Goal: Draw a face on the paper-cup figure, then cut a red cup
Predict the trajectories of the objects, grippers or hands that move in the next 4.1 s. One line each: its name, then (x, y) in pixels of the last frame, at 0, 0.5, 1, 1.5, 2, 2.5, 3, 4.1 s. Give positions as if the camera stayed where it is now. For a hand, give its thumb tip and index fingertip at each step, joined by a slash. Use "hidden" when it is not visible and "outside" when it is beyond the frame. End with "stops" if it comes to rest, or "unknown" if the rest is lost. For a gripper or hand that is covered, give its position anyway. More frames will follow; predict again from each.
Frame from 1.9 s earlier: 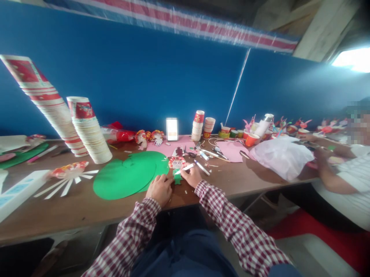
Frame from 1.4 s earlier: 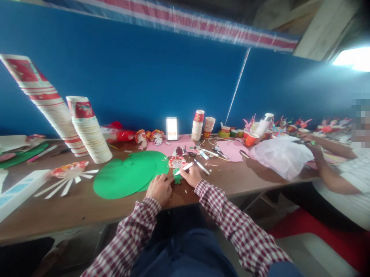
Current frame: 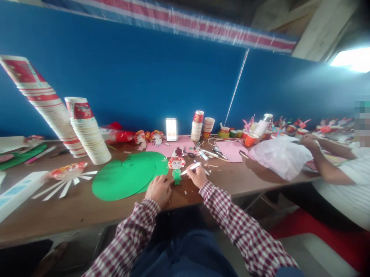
white marker pen: (191, 168) (190, 169) (190, 169) (190, 169) (190, 169) (194, 166) (206, 159) hidden
right hand: (188, 169)/(187, 172) (187, 169)/(186, 172) (187, 169)/(186, 172) (187, 169)/(186, 172) (187, 169)/(187, 172) (189, 166)/(187, 167) (211, 166)/(204, 160) (199, 162)/(196, 161)

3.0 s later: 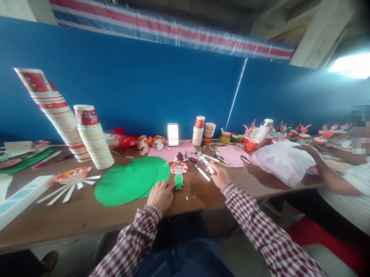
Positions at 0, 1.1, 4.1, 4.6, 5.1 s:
white marker pen: (208, 165) hidden (214, 172) stops
paper figure with green body: (179, 175) (179, 175) (155, 142) (157, 143) (158, 143)
left hand: (170, 191)/(175, 185) (171, 189)/(175, 185) (146, 177)/(141, 164) (146, 177)/(141, 164) (147, 177)/(145, 166)
right hand: (212, 171)/(205, 165) (200, 167)/(197, 166) (157, 141)/(157, 138) unknown

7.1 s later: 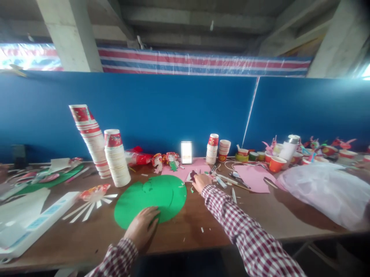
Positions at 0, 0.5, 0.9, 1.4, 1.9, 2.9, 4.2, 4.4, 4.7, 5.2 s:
dark red paper cup scrap: (193, 176) (193, 167) (154, 175) (149, 178) stops
left hand: (157, 218)/(161, 212) (157, 219)/(162, 213) (157, 219)/(162, 214) (158, 220)/(161, 213) (158, 221)/(160, 212) (158, 221)/(160, 212) (158, 221)/(162, 213) (158, 221)/(162, 213) (158, 221)/(162, 213) (170, 209)/(170, 205)
right hand: (193, 182)/(195, 180) (193, 170)/(190, 169) (158, 176)/(154, 172) (179, 191)/(178, 188) (226, 185)/(225, 183) (230, 184)/(230, 183) (216, 193)/(217, 189) (217, 193)/(219, 191) (218, 192)/(219, 193) (217, 191)/(221, 194)

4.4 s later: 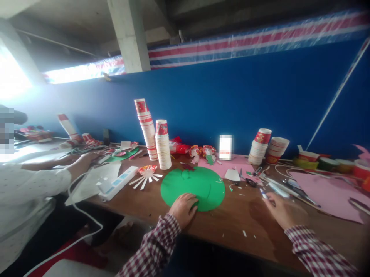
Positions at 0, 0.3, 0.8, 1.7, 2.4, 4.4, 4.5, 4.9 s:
left hand: (196, 207)/(200, 201) (197, 207)/(200, 201) (208, 199)/(208, 195) (219, 197)/(218, 194) (218, 195)/(218, 194) unknown
right hand: (265, 198)/(267, 196) (266, 197)/(268, 199) (265, 196)/(269, 200) (266, 199)/(268, 199) (268, 198)/(270, 200) (279, 133)/(278, 134) (277, 127)/(276, 128) (263, 131)/(267, 127)

